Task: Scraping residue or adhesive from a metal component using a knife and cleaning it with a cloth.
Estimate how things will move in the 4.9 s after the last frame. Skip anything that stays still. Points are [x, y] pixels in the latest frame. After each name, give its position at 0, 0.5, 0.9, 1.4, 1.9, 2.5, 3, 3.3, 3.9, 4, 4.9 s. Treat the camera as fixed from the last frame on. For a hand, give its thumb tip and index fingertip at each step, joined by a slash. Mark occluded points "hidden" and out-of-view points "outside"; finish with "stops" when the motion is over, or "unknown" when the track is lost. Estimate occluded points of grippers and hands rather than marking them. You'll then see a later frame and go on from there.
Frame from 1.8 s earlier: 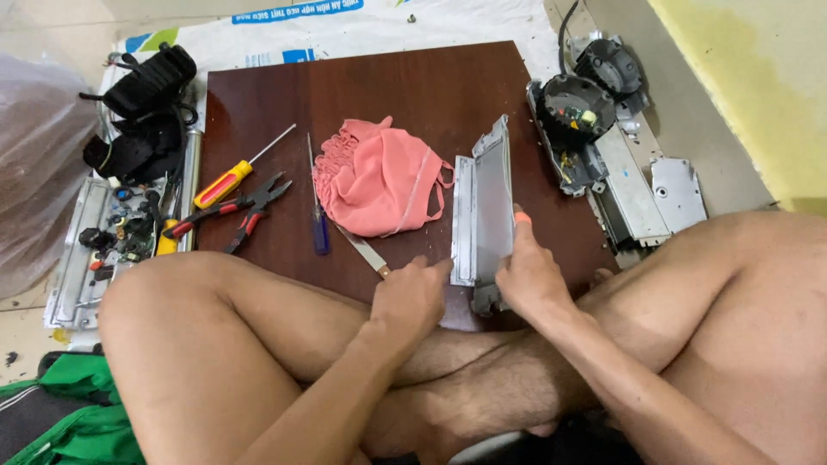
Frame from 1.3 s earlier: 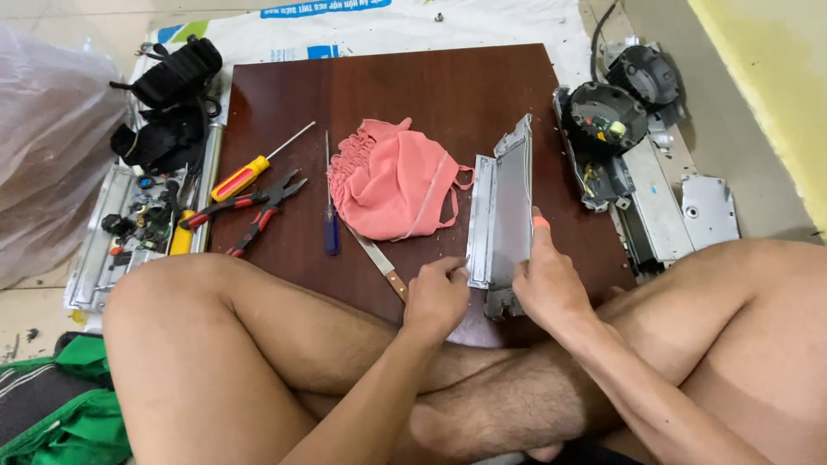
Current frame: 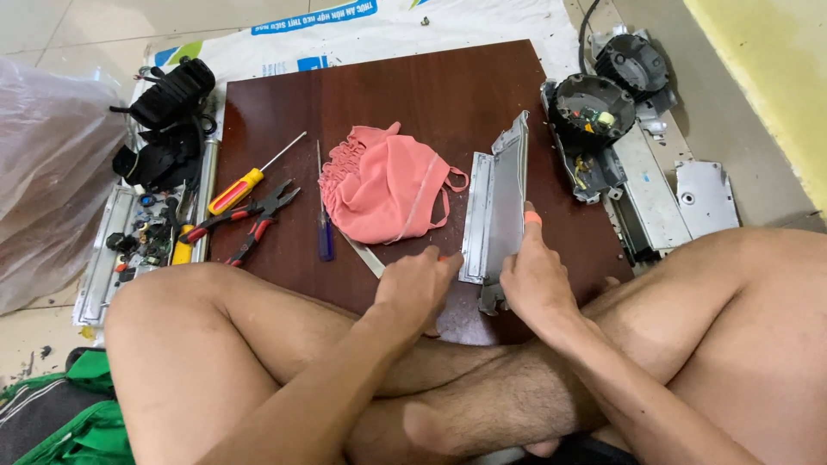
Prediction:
silver metal housing: [498, 213] [495, 214] [493, 210] [480, 206] [455, 197] [451, 207] [452, 207] [456, 206] [451, 207] [453, 205] [457, 198]
orange and blue stubby screwdriver: [445, 258] [439, 287] hidden hidden hidden [442, 290] [444, 290] [445, 290] hidden hidden hidden
left hand: [430, 277]/[447, 267] [430, 298]/[448, 294] [438, 289]/[447, 292] [428, 280]/[431, 279] [423, 295]/[442, 284] [436, 297]/[452, 290] [434, 293]/[453, 289] [440, 301]/[452, 293] [447, 302]/[459, 295] [435, 295]/[450, 286] [437, 296]/[453, 279]
right hand: [510, 258]/[524, 218] [511, 258]/[527, 215] [509, 256]/[524, 212] [507, 254]/[510, 211] [510, 252]/[487, 196] [500, 241]/[489, 214] [502, 241]/[491, 211] [504, 237]/[493, 209] [498, 238]/[488, 207] [502, 240]/[492, 211] [504, 244]/[492, 210]

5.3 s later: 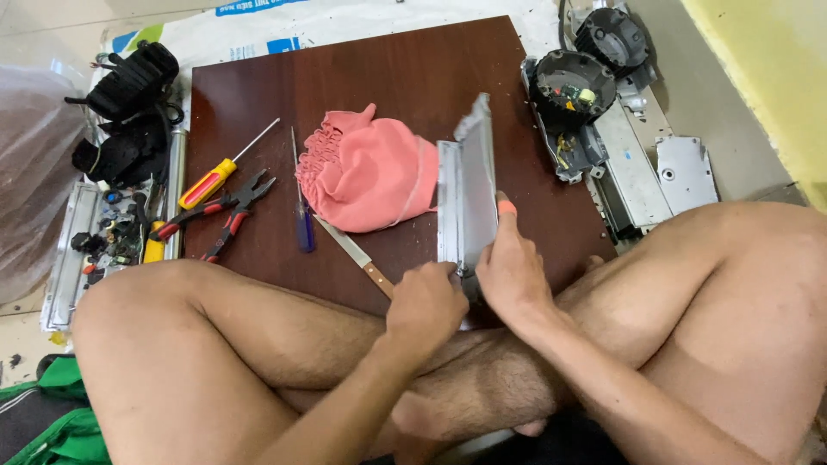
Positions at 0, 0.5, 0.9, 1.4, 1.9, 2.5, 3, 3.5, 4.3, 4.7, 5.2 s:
silver metal housing: [469, 196] [481, 199] [475, 199] [474, 196] [466, 198] [467, 202] [470, 198] [470, 204] [468, 210] [461, 214] [465, 208]
orange and blue stubby screwdriver: hidden hidden hidden hidden hidden hidden hidden hidden [443, 198] [442, 211] [441, 226]
left hand: [449, 286]/[454, 275] [450, 299]/[455, 277] [447, 288]/[456, 268] [445, 278]/[453, 261] [437, 270]/[447, 253] [446, 234]/[448, 217] [448, 228]/[451, 212] [453, 213]/[450, 214] [445, 216]/[443, 207] [439, 217]/[441, 210] [446, 246]/[443, 227]
right hand: [490, 251]/[495, 200] [488, 256]/[505, 210] [482, 257]/[498, 219] [487, 260]/[500, 220] [483, 266]/[494, 217] [478, 270]/[490, 214] [483, 266]/[492, 212] [479, 278]/[491, 214] [483, 280]/[492, 217] [478, 283]/[490, 220] [482, 278]/[492, 219]

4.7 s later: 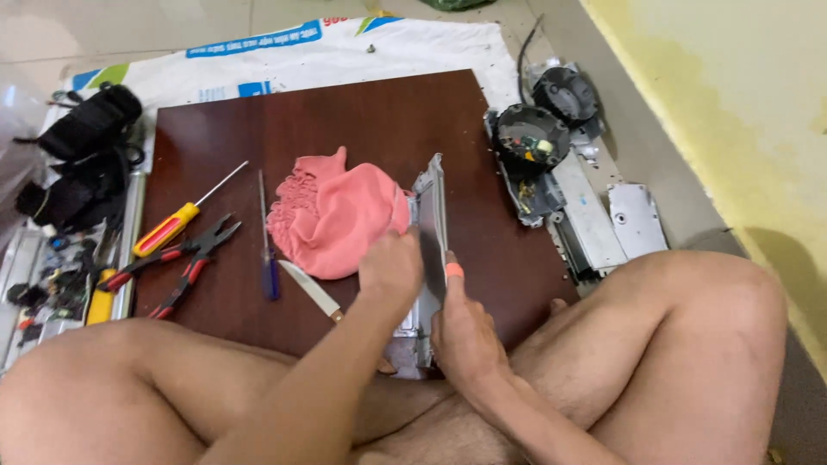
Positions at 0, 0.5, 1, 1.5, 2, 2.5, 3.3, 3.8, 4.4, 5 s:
silver metal housing: [429, 252] [433, 245] [435, 249] [443, 238] [461, 227] [468, 240] [468, 243] [460, 248] [456, 239] [477, 206]
pink cloth: [337, 216] [337, 216] [337, 216] [337, 216] [338, 210] [344, 209] [344, 209] [344, 209] [321, 188] [328, 194]
orange and blue stubby screwdriver: [411, 245] [406, 262] hidden hidden hidden [422, 259] [419, 268] [369, 255] [312, 241] [341, 235]
left hand: [408, 252]/[410, 244] [415, 281]/[412, 261] [414, 265]/[415, 258] [394, 274]/[402, 261] [311, 267]/[304, 235] [423, 261]/[423, 253] [425, 286]/[432, 272] [394, 261]/[405, 245] [324, 235]/[325, 220] [352, 233]/[345, 226]
right hand: [448, 322]/[458, 257] [452, 316]/[460, 255] [448, 321]/[460, 258] [470, 289]/[478, 257] [510, 260]/[509, 234] [503, 269]/[511, 249] [506, 270]/[511, 241] [495, 277]/[499, 245] [507, 257]/[508, 241] [501, 237]/[526, 217]

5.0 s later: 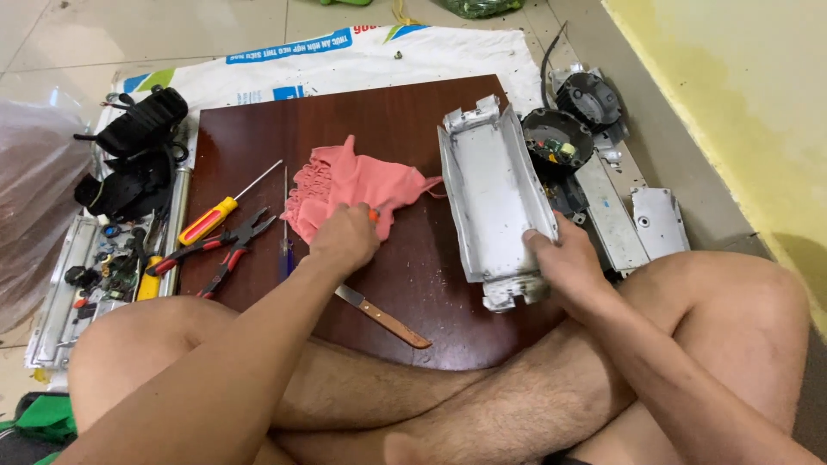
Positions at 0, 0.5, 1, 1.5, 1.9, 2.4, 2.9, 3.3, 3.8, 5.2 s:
silver metal housing: [496, 203] [556, 159] [445, 238] [444, 243] [445, 244] [440, 239] [439, 247] stops
pink cloth: [354, 189] [464, 213] [516, 214] stops
wooden-handled knife: [366, 306] [366, 306] [366, 306] [366, 306] [371, 312] [366, 211] [295, 270] [288, 287] [313, 293] [426, 324]
orange and blue stubby screwdriver: [373, 216] [450, 182] [316, 253] [289, 262] stops
left hand: [373, 229]/[366, 223] [451, 158]/[456, 163] [339, 254]/[339, 235] [326, 268]/[310, 259] [352, 292]/[337, 291] [355, 237]/[354, 236] [365, 243]/[361, 251] [364, 246]/[353, 252] [388, 265]/[378, 277] [436, 284]/[432, 289]
right hand: [520, 231]/[543, 215] [574, 203]/[603, 194] [486, 247]/[498, 254] [488, 256]/[497, 259] [487, 254]/[494, 257] [491, 269]/[489, 269] [487, 262]/[487, 260] [484, 262]/[485, 263] [485, 263]/[487, 264] [477, 267]/[486, 261]

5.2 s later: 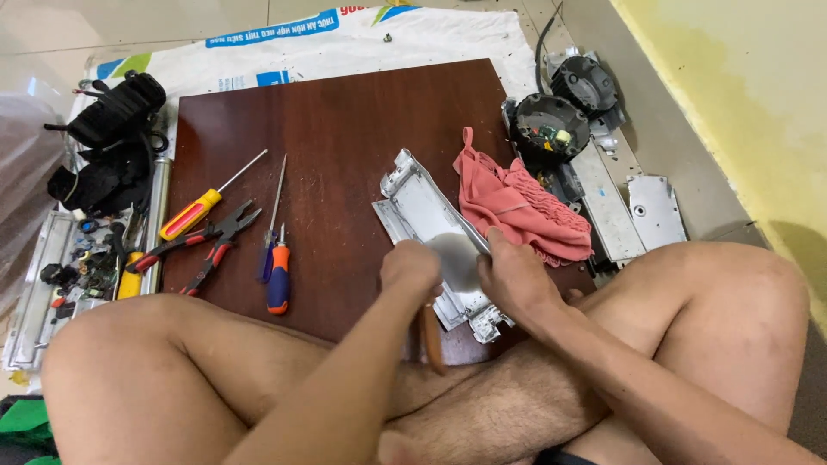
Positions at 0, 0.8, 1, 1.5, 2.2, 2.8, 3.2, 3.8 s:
silver metal housing: [437, 243] [434, 242] [437, 242] [437, 245] [437, 245] [427, 245] [431, 238] [414, 235]
wooden-handled knife: [428, 320] [434, 311] [427, 316] [420, 316] [313, 294] [307, 299] [288, 280] [296, 279]
left hand: [437, 276]/[433, 281] [415, 241]/[425, 258] [411, 237]/[422, 253] [417, 237]/[427, 255] [388, 265]/[384, 272] [389, 290]/[380, 295] [366, 263]/[357, 273] [371, 259]/[361, 265]
right hand: [479, 259]/[488, 253] [479, 266]/[480, 251] [485, 267]/[483, 248] [474, 271]/[479, 253] [473, 262]/[481, 253] [474, 262]/[471, 253] [493, 277]/[485, 254] [485, 275]/[476, 258]

